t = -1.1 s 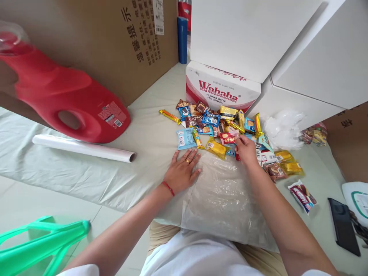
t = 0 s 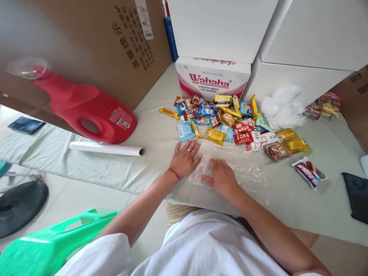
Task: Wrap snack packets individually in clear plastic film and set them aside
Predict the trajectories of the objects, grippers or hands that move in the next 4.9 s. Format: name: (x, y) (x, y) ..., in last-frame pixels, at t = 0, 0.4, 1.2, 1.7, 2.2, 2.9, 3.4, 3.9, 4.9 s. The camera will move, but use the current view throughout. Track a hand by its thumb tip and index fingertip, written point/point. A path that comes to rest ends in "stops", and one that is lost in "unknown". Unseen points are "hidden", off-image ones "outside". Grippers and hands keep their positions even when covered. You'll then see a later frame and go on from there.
clear plastic film sheet: (230, 172) (228, 175) (235, 185) (238, 183) (223, 167) (224, 174) (230, 182) (236, 184) (234, 173)
left hand: (201, 156)/(202, 144) (200, 154)/(201, 143) (215, 151)/(204, 169) (232, 167)/(224, 165) (203, 145)/(195, 138) (204, 155)/(204, 149) (214, 159)/(216, 158) (236, 150)/(232, 151) (215, 147)/(210, 142)
right hand: (203, 174)/(210, 165) (200, 198)/(199, 200) (198, 202)/(194, 201) (198, 207)/(196, 206) (194, 197)/(191, 197) (188, 204)/(185, 201) (189, 203)/(186, 201) (191, 202)/(188, 202) (207, 201)/(201, 197)

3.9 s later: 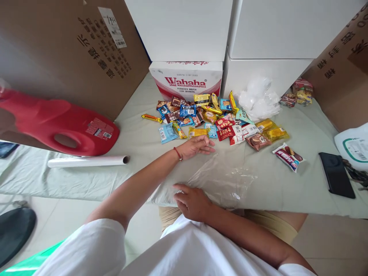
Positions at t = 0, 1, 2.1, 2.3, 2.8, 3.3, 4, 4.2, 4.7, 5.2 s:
clear plastic film sheet: (221, 178) (218, 168) (210, 168) (207, 170) (203, 177) (204, 174) (204, 172) (199, 174) stops
left hand: (213, 145)/(212, 147) (195, 145)/(191, 142) (177, 149)/(174, 139) (174, 151)/(170, 144) (181, 162)/(185, 160) (185, 167)/(186, 155) (186, 168)/(186, 154) (185, 167)/(183, 153) (184, 166)/(182, 152) (176, 164)/(176, 151)
right hand: (179, 203)/(177, 203) (191, 198)/(186, 196) (185, 202)/(182, 203) (177, 203)/(173, 197) (165, 212)/(162, 209) (227, 145)/(225, 146) (227, 141)/(228, 145) (232, 144)/(230, 142) (231, 202)/(224, 185) (225, 165)/(223, 163)

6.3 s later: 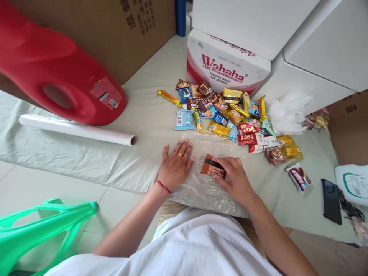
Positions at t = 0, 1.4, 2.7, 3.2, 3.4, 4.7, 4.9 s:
clear plastic film sheet: (210, 176) (210, 176) (210, 176) (208, 175) (208, 174) (216, 160) (216, 161)
blue snack packet: (221, 119) (234, 118) (210, 164) stops
left hand: (193, 159)/(194, 145) (193, 159)/(193, 146) (184, 156)/(186, 150) (177, 197)/(190, 176) (170, 207)/(184, 180) (205, 183)/(219, 180) (210, 167)/(217, 162)
right hand: (215, 175)/(214, 160) (236, 118)/(236, 116) (229, 217)/(224, 209) (232, 210)/(227, 209) (235, 204)/(231, 203) (221, 143)/(218, 139) (215, 141)/(216, 140)

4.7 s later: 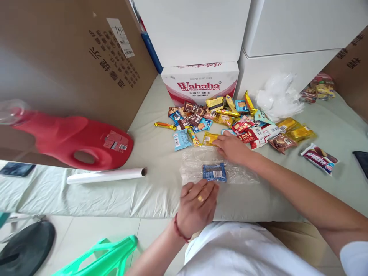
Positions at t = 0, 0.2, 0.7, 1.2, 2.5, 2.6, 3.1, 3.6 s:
clear plastic film sheet: (219, 167) (221, 167) (219, 166) (216, 171) (220, 168) (226, 172) (225, 173) (233, 172)
blue snack packet: (214, 172) (215, 172) (215, 171) (210, 172) (215, 165) (215, 163) (215, 168) (228, 169)
left hand: (207, 194)/(218, 187) (212, 175)/(218, 169) (210, 172)/(215, 168) (188, 168)/(193, 168) (214, 166)/(220, 163) (216, 167)/(221, 165) (220, 169)/(221, 173) (226, 173)/(227, 162)
right hand: (217, 149)/(214, 146) (212, 149)/(213, 148) (211, 151)/(212, 154) (217, 183)/(204, 176) (223, 198)/(217, 198) (233, 174)/(229, 171) (235, 174)/(236, 177) (237, 169)/(232, 170)

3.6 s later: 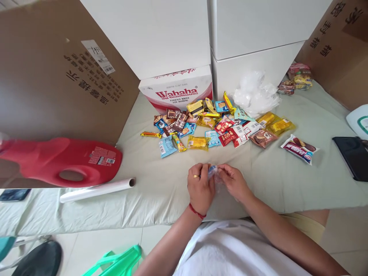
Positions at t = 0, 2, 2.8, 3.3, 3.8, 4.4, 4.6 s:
folded clear plastic film: hidden hidden (259, 102) (232, 126) (199, 155) (205, 153) (204, 156)

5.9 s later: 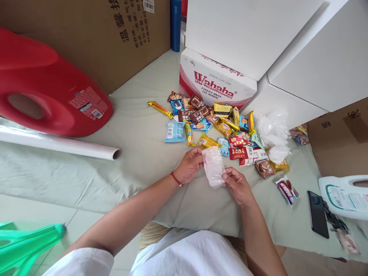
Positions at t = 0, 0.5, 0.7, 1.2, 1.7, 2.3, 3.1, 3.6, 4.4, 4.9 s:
folded clear plastic film: (213, 166) (216, 167) (213, 165) (211, 161) (212, 170) (212, 171) (216, 172) (219, 170) (221, 173) (221, 175)
left hand: (210, 157)/(202, 157) (210, 158)/(202, 155) (212, 158)/(208, 161) (200, 145)/(197, 153) (208, 154)/(206, 160) (207, 155)/(205, 155) (209, 151)/(207, 149) (208, 152)/(205, 153) (213, 166)/(211, 162) (207, 168)/(202, 161)
right hand: (226, 172)/(224, 173) (222, 159)/(221, 163) (217, 160)/(215, 161) (232, 161)/(231, 163) (224, 157)/(221, 162) (225, 158)/(222, 165) (227, 163)/(221, 168) (230, 161)/(226, 168) (243, 163)/(239, 167) (244, 166)/(241, 168)

